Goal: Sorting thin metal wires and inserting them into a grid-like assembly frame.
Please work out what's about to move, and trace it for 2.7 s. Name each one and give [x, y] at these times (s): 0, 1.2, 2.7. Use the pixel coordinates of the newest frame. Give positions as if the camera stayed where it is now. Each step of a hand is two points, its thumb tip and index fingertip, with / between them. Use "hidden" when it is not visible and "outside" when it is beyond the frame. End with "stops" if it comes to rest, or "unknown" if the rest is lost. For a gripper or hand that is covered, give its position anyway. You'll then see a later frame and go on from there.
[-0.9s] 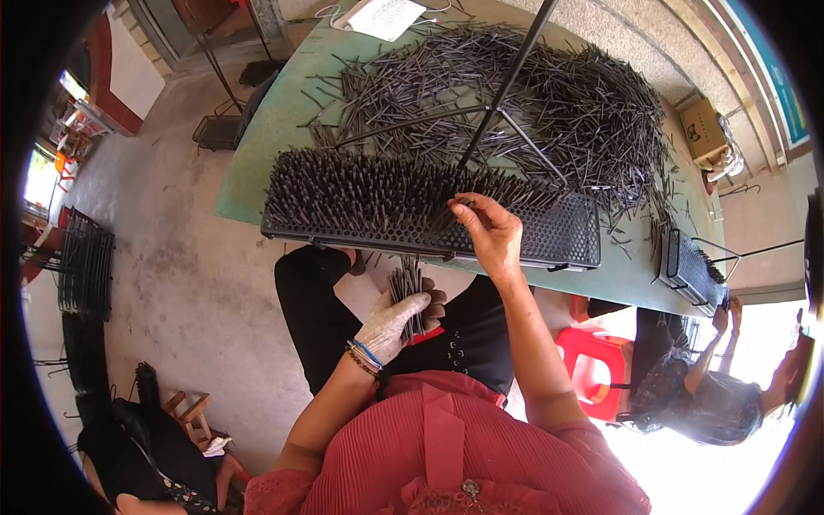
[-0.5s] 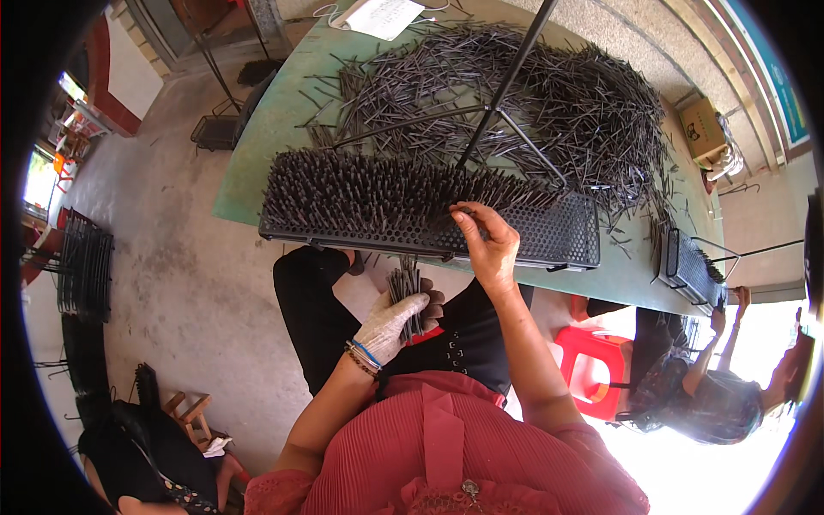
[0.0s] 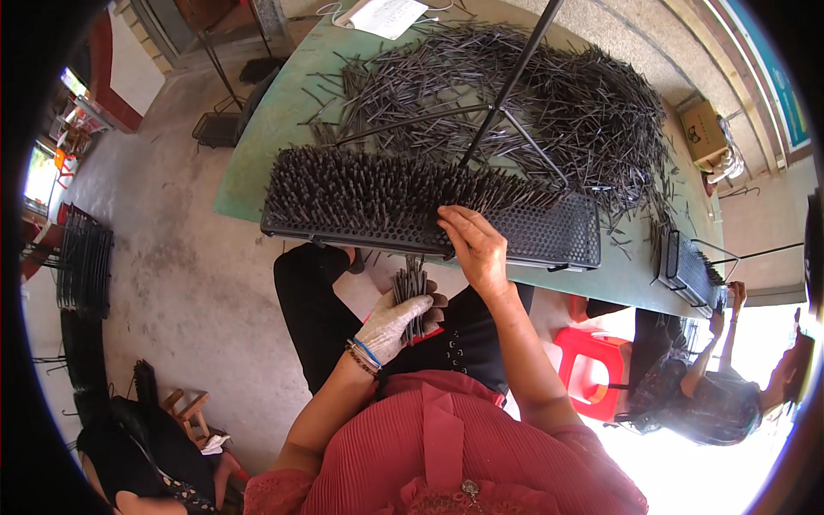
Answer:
small pinch of thin metal wires: hidden [425, 274] [428, 220]
right hand: [444, 226]/[444, 209] [428, 264]/[424, 263] [430, 216]/[432, 210]

